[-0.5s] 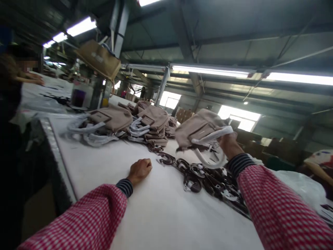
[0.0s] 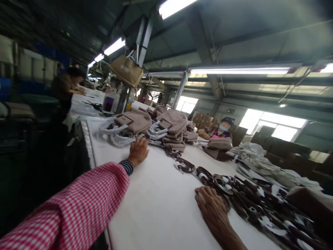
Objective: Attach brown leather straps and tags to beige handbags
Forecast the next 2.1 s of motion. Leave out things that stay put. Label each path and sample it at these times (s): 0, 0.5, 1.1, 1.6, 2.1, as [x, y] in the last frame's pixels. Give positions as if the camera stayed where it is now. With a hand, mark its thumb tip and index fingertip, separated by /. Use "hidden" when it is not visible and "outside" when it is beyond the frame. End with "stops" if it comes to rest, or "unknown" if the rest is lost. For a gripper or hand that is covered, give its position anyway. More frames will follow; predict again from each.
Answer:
beige handbag with wrapped handles: [133, 123] [127, 123] [182, 194] [183, 215] outside
left hand: [147, 150]/[149, 146] [130, 140]/[126, 141] outside [212, 184]/[210, 175] [197, 209]/[196, 194]
right hand: [197, 195]/[194, 195] [198, 195]/[195, 194] [247, 225]/[238, 220] outside outside

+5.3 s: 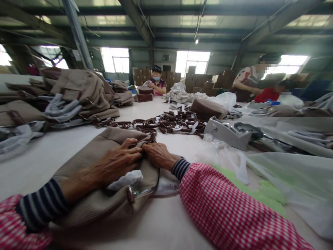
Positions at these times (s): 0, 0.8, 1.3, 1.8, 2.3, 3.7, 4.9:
beige handbag with wrapped handles: [107, 174] [116, 173] [117, 172] [116, 172] [110, 172] hidden [111, 171]
coiled brown leather strap: hidden hidden hidden hidden hidden [166, 124] [160, 137]
left hand: [135, 161]/[141, 160] [138, 157]/[139, 157] [138, 156]/[140, 155] [136, 155]/[142, 151] [134, 153]/[140, 150] unknown

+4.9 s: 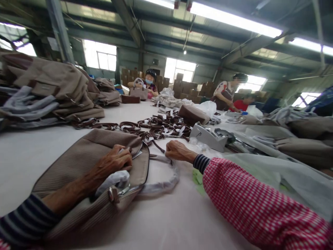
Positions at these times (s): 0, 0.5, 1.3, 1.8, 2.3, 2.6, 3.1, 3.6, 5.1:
beige handbag with wrapped handles: [94, 177] [98, 174] [105, 168] [96, 175] [94, 177] [93, 178] [92, 177] [89, 180] [90, 179]
coiled brown leather strap: [149, 140] [158, 148] stops
small green tag: hidden hidden hidden [198, 173] [196, 171] [149, 158] [135, 154] [132, 159] hidden
right hand: [169, 154]/[169, 155] [180, 170]/[180, 171] [207, 180]/[206, 182] [206, 176]/[204, 183] [196, 168]/[200, 176] [148, 159]/[153, 163] [133, 152]/[133, 152] [132, 157]/[135, 159] [126, 152]/[128, 154]

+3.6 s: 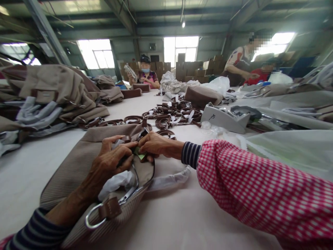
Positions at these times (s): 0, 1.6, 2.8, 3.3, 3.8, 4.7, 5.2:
beige handbag with wrapped handles: [99, 181] [100, 179] [100, 176] [105, 174] [101, 177] stops
left hand: [129, 155]/[129, 156] [132, 153]/[133, 155] [135, 156]/[135, 157] stops
right hand: [138, 153]/[142, 154] [133, 147]/[136, 149] [180, 135]/[176, 138] [213, 155]/[209, 160] [203, 160]/[201, 168] [196, 152]/[192, 155] [172, 168]/[170, 173]

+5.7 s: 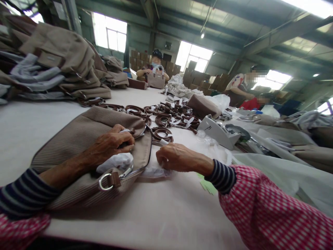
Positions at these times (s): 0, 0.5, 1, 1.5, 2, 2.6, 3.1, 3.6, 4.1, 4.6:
right hand: [166, 164]/[162, 166] [157, 164]/[162, 169] [158, 165]/[162, 165] [152, 174]/[156, 175] [159, 163]/[160, 166] [162, 164]/[159, 155] [164, 164]/[164, 165] [175, 157]/[176, 154] [191, 153]/[189, 157] [189, 154]/[185, 157]

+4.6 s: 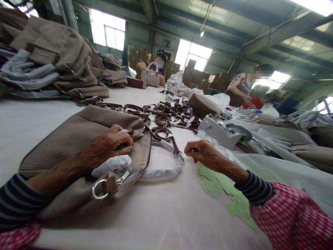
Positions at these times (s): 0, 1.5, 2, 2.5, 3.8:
right hand: [189, 155]/[186, 158] [136, 149]/[137, 154] [133, 147]/[136, 152] [134, 147]/[134, 150] [131, 149]/[128, 150]

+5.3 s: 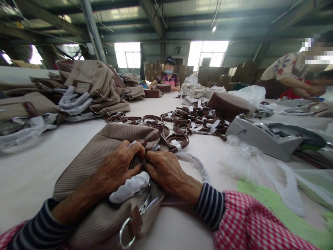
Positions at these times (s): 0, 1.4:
left hand: [139, 163]/[140, 157] [146, 162]/[147, 165]
right hand: [146, 164]/[146, 163] [154, 165]/[152, 160]

